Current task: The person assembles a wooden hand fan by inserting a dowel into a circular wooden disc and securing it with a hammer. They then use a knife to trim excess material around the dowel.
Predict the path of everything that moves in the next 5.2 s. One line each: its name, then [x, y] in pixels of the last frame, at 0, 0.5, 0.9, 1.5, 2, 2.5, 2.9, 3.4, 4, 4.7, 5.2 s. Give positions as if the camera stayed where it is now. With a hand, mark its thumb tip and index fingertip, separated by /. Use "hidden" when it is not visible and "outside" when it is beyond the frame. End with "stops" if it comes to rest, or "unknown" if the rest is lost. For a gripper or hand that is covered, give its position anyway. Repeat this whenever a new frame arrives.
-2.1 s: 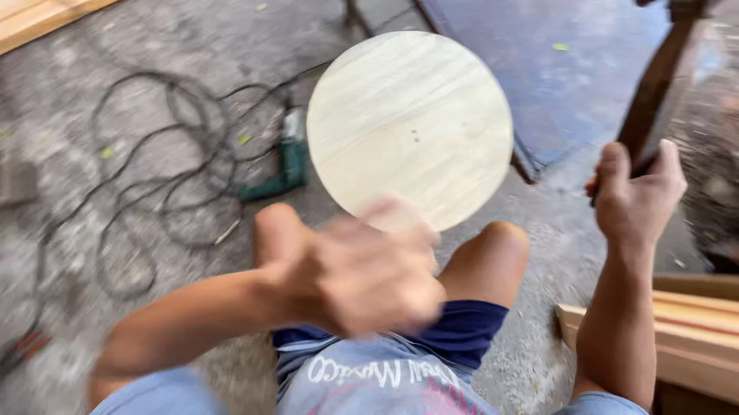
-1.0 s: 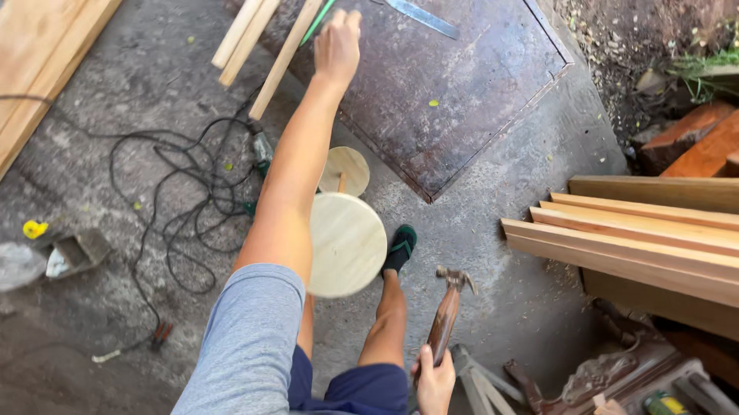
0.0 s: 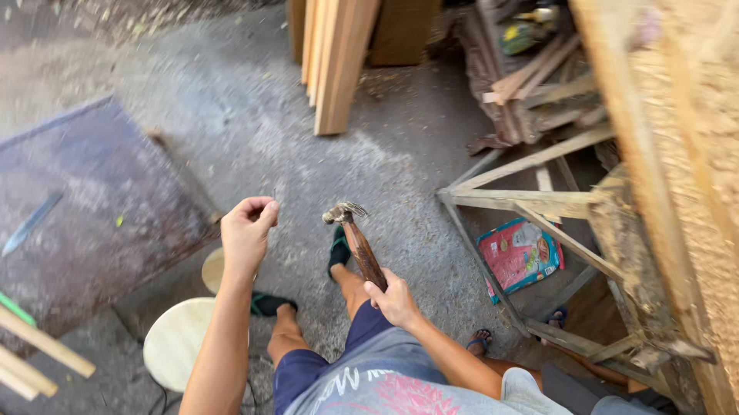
claw hammer with wooden handle: [361, 250] [509, 212] [585, 151] [615, 79] [613, 60] [611, 59] [614, 61] [618, 64] [611, 66] stops
small metal nail: hidden hidden hidden outside outside outside outside outside outside outside [629, 2]
left hand: [278, 200]/[278, 201] [506, 65]/[499, 62] [571, 2]/outside outside [596, 9]/outside [601, 8]/outside [607, 4]/outside [607, 9]/outside [609, 7]/outside outside outside
right hand: [371, 282]/[374, 277] [495, 246]/[491, 250] [561, 182]/[553, 186] [582, 115]/[586, 118] [581, 93]/[599, 91] [576, 90]/[601, 86] [578, 88]/[600, 86] [580, 91]/[602, 91] [576, 91]/[596, 89] [575, 90]/[589, 94] [573, 91]/[589, 93]

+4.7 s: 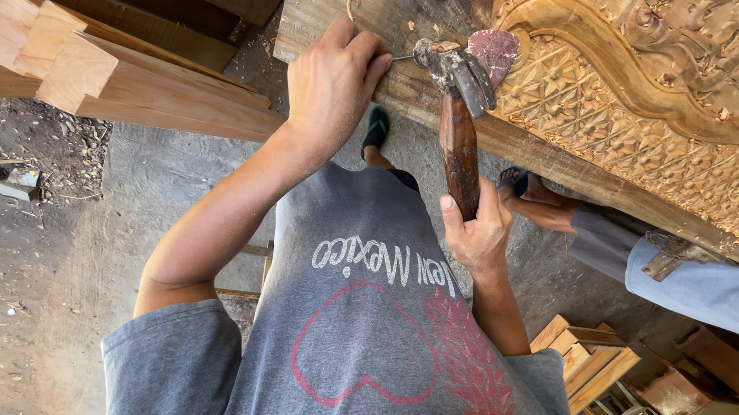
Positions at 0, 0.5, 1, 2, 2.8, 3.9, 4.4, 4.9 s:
claw hammer with wooden handle: [458, 129] [455, 135] [436, 135] [493, 132] [279, 345] outside outside outside
small metal nail: [402, 58] [401, 64] [388, 68] hidden hidden hidden hidden hidden
left hand: [390, 56]/[375, 53] [389, 63]/[373, 60] [382, 67]/[366, 65] [363, 65]/[353, 71] outside outside outside outside
right hand: [445, 194]/[466, 173] [443, 198]/[465, 175] [438, 199]/[457, 172] [478, 202]/[484, 196] [337, 361]/[332, 346] outside outside outside

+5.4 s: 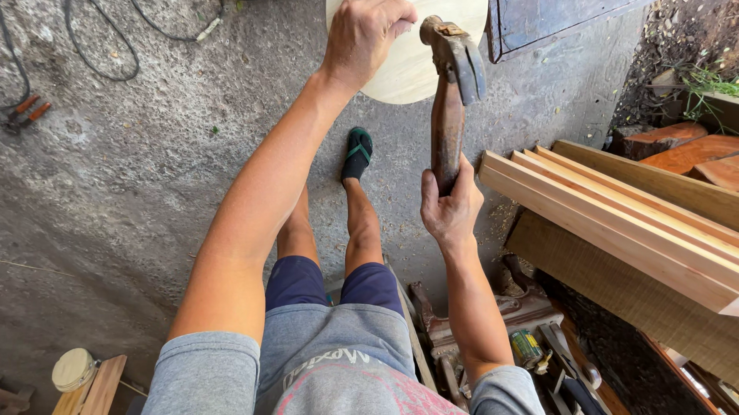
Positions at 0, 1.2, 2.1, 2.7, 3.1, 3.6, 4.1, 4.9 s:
claw hammer with wooden handle: [448, 110] [576, 28] [594, 57] stops
wooden dowel with two round discs: [404, 52] [404, 52] [425, 106] [408, 98] [433, 114] [412, 83] [288, 200] [328, 171]
small metal nail: hidden [428, 50] [446, 183] hidden hidden hidden hidden hidden
left hand: [413, 23]/[409, 22] [361, 27]/outside [417, 76]/[419, 85] [428, 100]/[422, 90] [449, 128]/[446, 102] [446, 148]/[441, 129] [426, 184]/[420, 168] [554, 209]/[574, 166]
right hand: [428, 167]/[453, 145] [541, 74]/[577, 59] [489, 191]/[515, 165] [463, 205]/[466, 185] [441, 166]/[461, 143] [441, 160]/[455, 133] [448, 145]/[459, 123] [490, 124]/[505, 108]

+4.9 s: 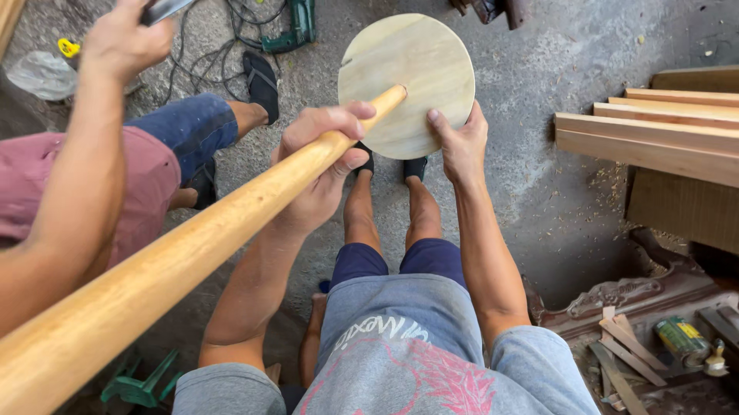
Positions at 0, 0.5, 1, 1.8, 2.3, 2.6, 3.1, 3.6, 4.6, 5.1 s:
wooden dowel with two round discs: [271, 190] [282, 193] [280, 187] outside [300, 20] [268, 121] [231, 116] [416, 160] [426, 94] [425, 93]
small metal nail: hidden hidden hidden hidden hidden hidden hidden [455, 219] [456, 110] [435, 101]
left hand: [370, 159]/[345, 127] [396, 182]/[387, 152] [395, 180]/[379, 149] [381, 27]/[359, 19] [359, 62]/[343, 50] [353, 124]/[348, 132] [258, 92]/[285, 113] [410, 123]/[409, 133] [377, 103]/[391, 103] [411, 118]/[387, 98]
right hand: [430, 113]/[445, 94] [457, 105]/[474, 85] [458, 108]/[474, 89] [477, 85]/[524, 61] [489, 139]/[499, 125] [504, 124]/[500, 109] [548, 158]/[521, 143] [497, 241]/[494, 214] [475, 135]/[478, 126] [529, 53]/[561, 19]

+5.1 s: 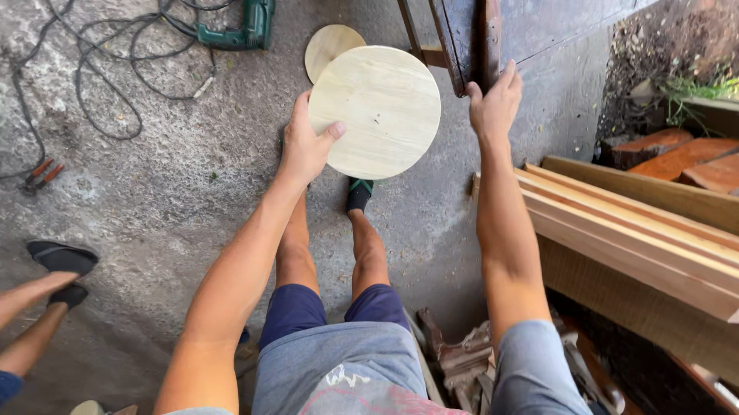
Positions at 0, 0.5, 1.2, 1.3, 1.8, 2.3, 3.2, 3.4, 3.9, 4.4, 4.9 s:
claw hammer with wooden handle: [491, 35] [390, 175] [289, 209] [299, 211] [281, 194] [289, 197] outside outside [45, 273] [20, 168] outside
wooden dowel with two round discs: [364, 98] [371, 96] [370, 105] [372, 101] [371, 105] [368, 106] [383, 88] stops
left hand: [340, 125]/[315, 88] [346, 121]/[287, 75] [337, 118]/[293, 85] [336, 117]/[292, 86] [339, 118]/[294, 85] [341, 121]/[296, 89] [251, 195]/[203, 174] [177, 253]/[145, 244] outside outside outside
right hand: [475, 89]/[513, 66] [434, 187]/[442, 182] [391, 203]/[406, 192] [392, 204]/[407, 195] [389, 199]/[403, 191] [395, 200]/[409, 192] [404, 281]/[406, 297] [368, 289]/[375, 304] [259, 224]/[283, 234] [156, 211]/[179, 212] [155, 196]/[176, 212]

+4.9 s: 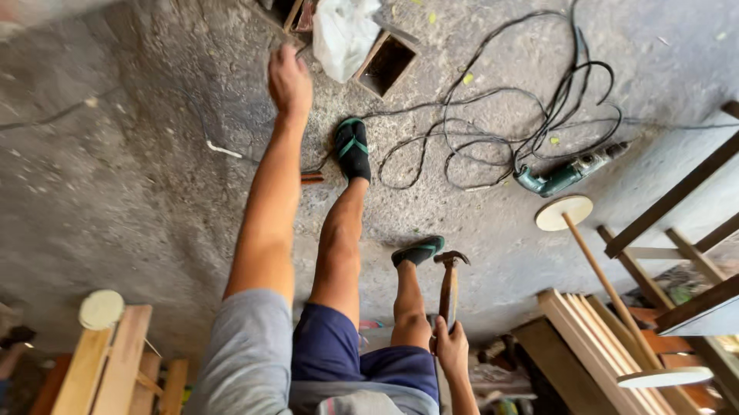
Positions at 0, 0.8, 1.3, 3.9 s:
claw hammer with wooden handle: [448, 294] [447, 346] [481, 398] outside
metal nail punch: [301, 50] [570, 311] [632, 386] hidden
left hand: [299, 56]/[296, 50] [555, 318]/[564, 315] [614, 388]/[624, 389] unknown
right hand: [439, 315]/[440, 331] [429, 356]/[422, 354] [465, 407]/[455, 403] outside

